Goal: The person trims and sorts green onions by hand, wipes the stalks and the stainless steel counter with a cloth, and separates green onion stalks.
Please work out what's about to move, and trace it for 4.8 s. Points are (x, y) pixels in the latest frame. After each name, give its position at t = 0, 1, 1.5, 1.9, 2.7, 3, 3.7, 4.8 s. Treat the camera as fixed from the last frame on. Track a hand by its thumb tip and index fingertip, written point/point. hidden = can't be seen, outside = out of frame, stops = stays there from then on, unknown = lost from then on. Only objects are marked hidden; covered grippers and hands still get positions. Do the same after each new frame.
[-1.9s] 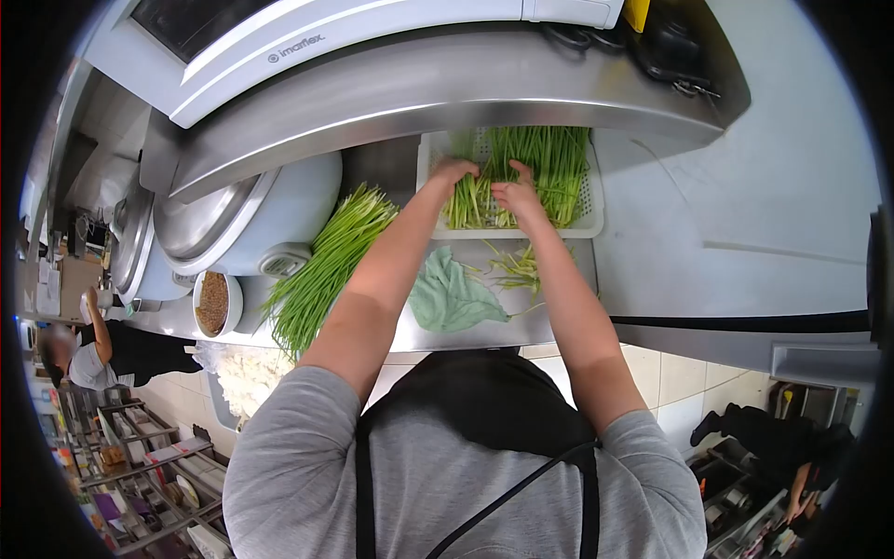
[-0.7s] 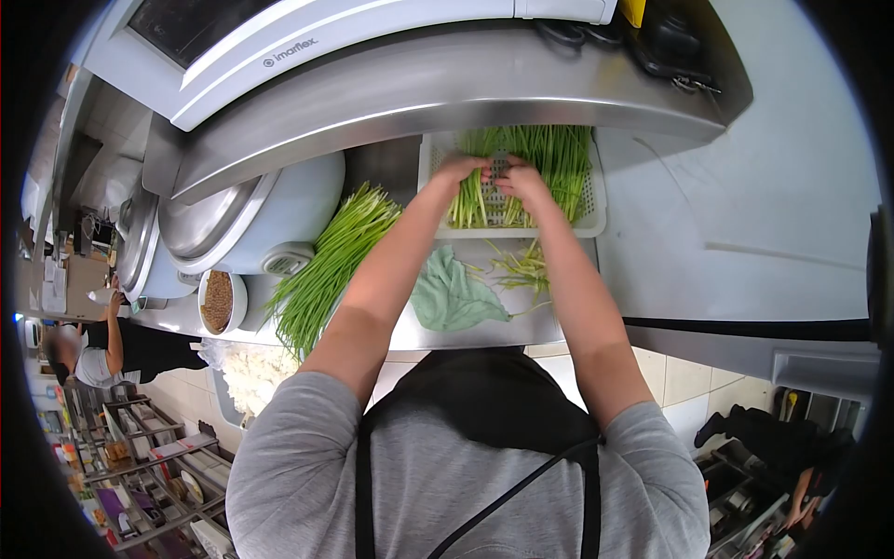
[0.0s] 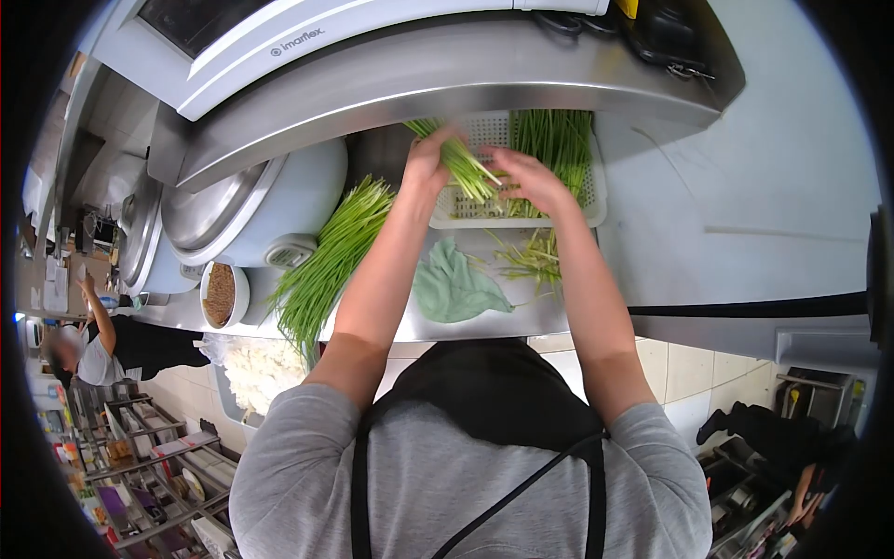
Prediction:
large bunch of green onions: (455, 154) (477, 144) (476, 182) (513, 217) (516, 235) (390, 281) (426, 292) (406, 293)
left hand: (454, 120)/(452, 122) (483, 115)/(487, 118) (551, 210)/(550, 186) (514, 337)/(529, 302) (520, 274)/(512, 242) (420, 305)/(409, 300) (452, 308)/(451, 305) (427, 289)/(421, 304)
right hand: (501, 151)/(490, 154) (542, 265)/(541, 259) (585, 192)/(545, 184) (573, 150)/(575, 143) (540, 246)/(534, 201) (518, 279)/(516, 271) (485, 283)/(480, 257) (500, 268)/(495, 260)

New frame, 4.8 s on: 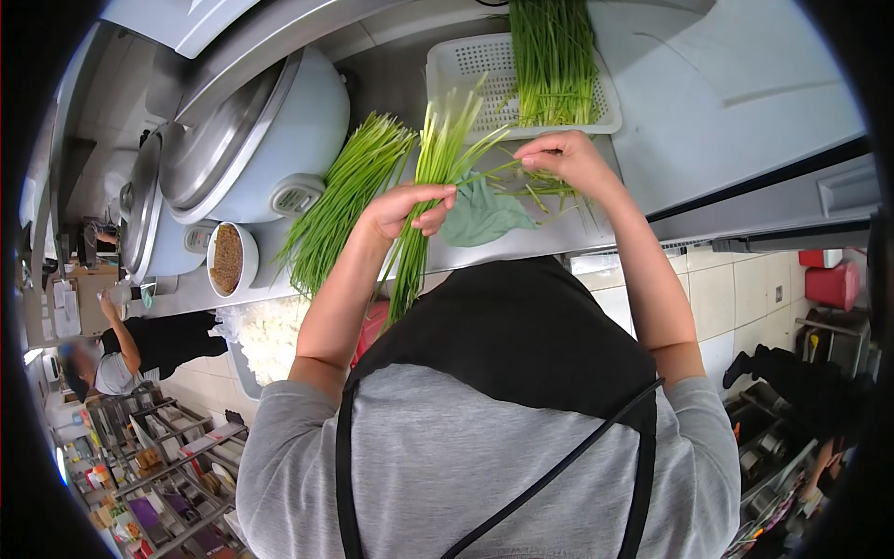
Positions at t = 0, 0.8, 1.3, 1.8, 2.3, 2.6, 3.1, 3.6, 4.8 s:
large bunch of green onions: (427, 196) (427, 188) (415, 182) (442, 183) (454, 188) (441, 182) (444, 175) (443, 180) (435, 183)
small bunch of green onion stalks: hidden hidden hidden (525, 201) (513, 200) (531, 160) (526, 178) (526, 167) (532, 190)
left hand: (451, 188)/(445, 206) (450, 172)/(463, 181) (435, 166)/(449, 171) (468, 174)/(485, 182) (479, 181)/(493, 187) (465, 162)/(481, 165) (469, 156)/(479, 159) (466, 162)/(473, 167) (458, 166)/(469, 173)
right hand: (526, 162)/(519, 156) (525, 124)/(512, 129) (568, 102)/(559, 104) (502, 117)/(494, 122) (504, 117)/(502, 124) (567, 95)/(552, 101) (508, 120)/(503, 123) (519, 110)/(509, 118) (507, 143)/(508, 137)

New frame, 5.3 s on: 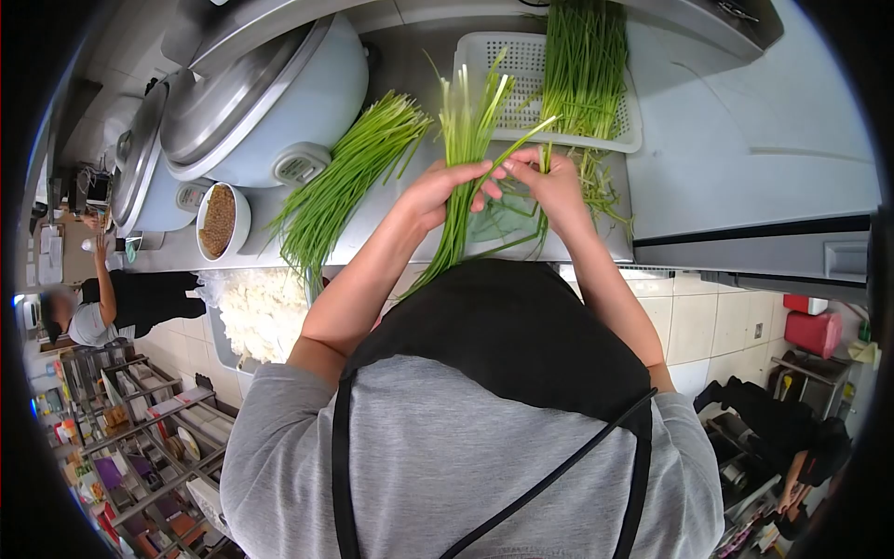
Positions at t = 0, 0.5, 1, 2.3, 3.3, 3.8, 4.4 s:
large bunch of green onions: (462, 176) (444, 169) (479, 185) (444, 177) (449, 183) stops
small bunch of green onion stalks: (543, 203) (578, 194) (554, 204) (558, 198) (564, 198) (543, 207) (557, 208)
left hand: (490, 164)/(497, 174) (467, 151)/(478, 159) (507, 176)/(514, 187) (469, 164)/(475, 173) (471, 166)/(479, 173) (491, 173)/(491, 177) (487, 173)/(486, 172)
right hand: (514, 166)/(511, 165) (559, 197)/(567, 184) (563, 138)/(544, 142) (569, 138)/(560, 136) (615, 147)/(597, 149) (533, 157)/(537, 159) (534, 164)/(537, 156)

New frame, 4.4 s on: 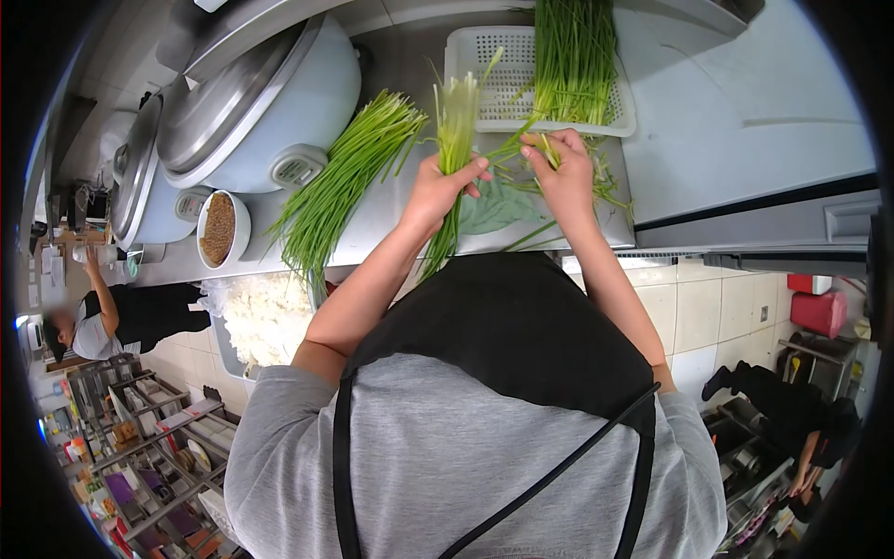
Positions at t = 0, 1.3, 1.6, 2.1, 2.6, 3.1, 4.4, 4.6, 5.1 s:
left hand: (484, 162)/(483, 161) (490, 166)/(490, 169) (480, 160)/(481, 163) (488, 163)/(488, 167) (478, 155)/(477, 161) (488, 163)/(487, 163) (501, 169)/(501, 170) (496, 171)/(497, 171) (487, 170)/(488, 173)
right hand: (530, 150)/(532, 142) (539, 158)/(537, 155) (554, 147)/(551, 148) (539, 154)/(539, 154) (541, 151)/(542, 158) (525, 163)/(525, 148) (548, 139)/(548, 137) (547, 138)/(550, 140) (565, 136)/(561, 140)

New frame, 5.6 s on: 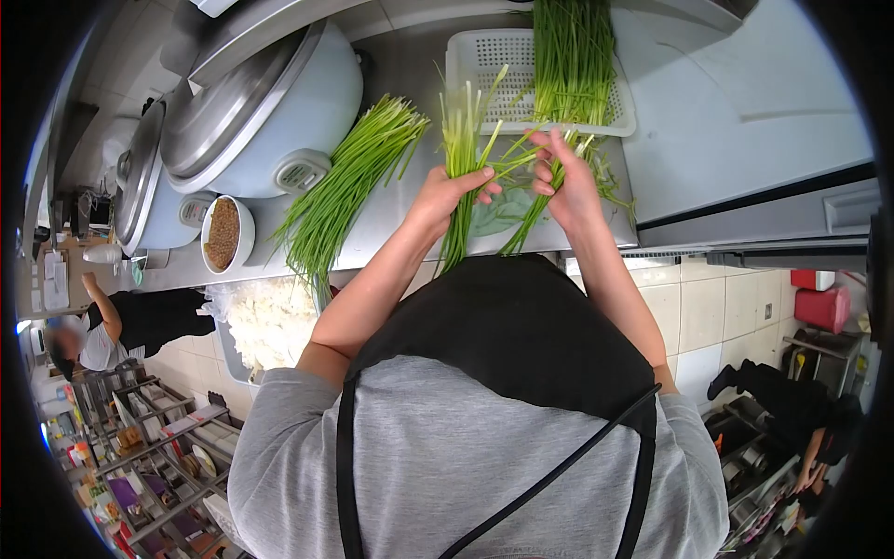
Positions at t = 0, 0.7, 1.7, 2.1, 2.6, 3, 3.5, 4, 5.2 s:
large bunch of green onions: (461, 176) (448, 170) (451, 168) (387, 155) (459, 149) (464, 154) (471, 157) (491, 155) (443, 168)
small bunch of green onion stalks: (546, 193) (568, 194) (534, 182) (551, 174) (549, 174) (559, 181) (588, 191) (559, 178) (572, 185)
left hand: (491, 171)/(493, 175) (472, 158)/(473, 160) (475, 157)/(481, 153) (413, 139)/(416, 138) (492, 149)/(489, 149) (495, 158)/(494, 156) (506, 160)/(502, 159) (525, 158)/(523, 155) (473, 158)/(472, 164)
right hand: (561, 131)/(531, 137) (559, 142)/(562, 138) (519, 130)/(513, 132) (532, 124)/(521, 129) (519, 134)/(516, 134) (530, 139)/(530, 141) (577, 138)/(582, 137) (575, 118)/(559, 130) (555, 143)/(567, 148)

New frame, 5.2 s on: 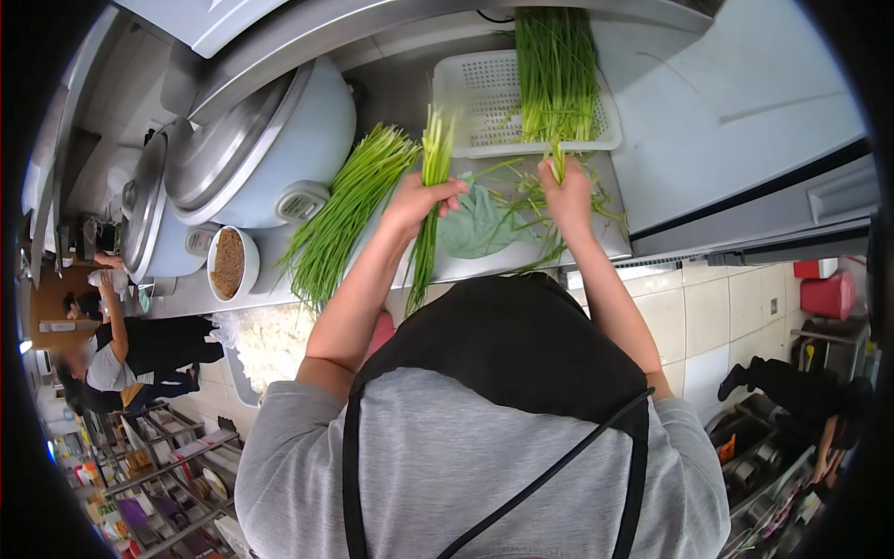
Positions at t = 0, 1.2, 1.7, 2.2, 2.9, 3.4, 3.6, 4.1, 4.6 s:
large bunch of green onions: (433, 196) (449, 196) (457, 191) (461, 190) (456, 192) (444, 195) (473, 194) (467, 194) (463, 188)
small bunch of green onion stalks: (559, 203) (527, 201) (533, 200) (533, 200) (547, 198) (561, 199) (550, 199) (558, 209) (539, 204)
left hand: (461, 184)/(461, 190) (476, 180)/(478, 182) (485, 182)/(482, 177) (487, 184)/(484, 177) (482, 183)/(482, 181) (471, 186)/(472, 185) (495, 188)/(495, 185) (490, 183)/(491, 183) (485, 176)/(488, 176)
right hand: (539, 163)/(552, 167) (525, 147)/(514, 148) (503, 173)/(506, 175) (501, 172)/(505, 175) (516, 163)/(518, 164) (558, 144)/(554, 143) (547, 146)/(540, 148) (534, 170)/(538, 176) (555, 150)/(546, 156)

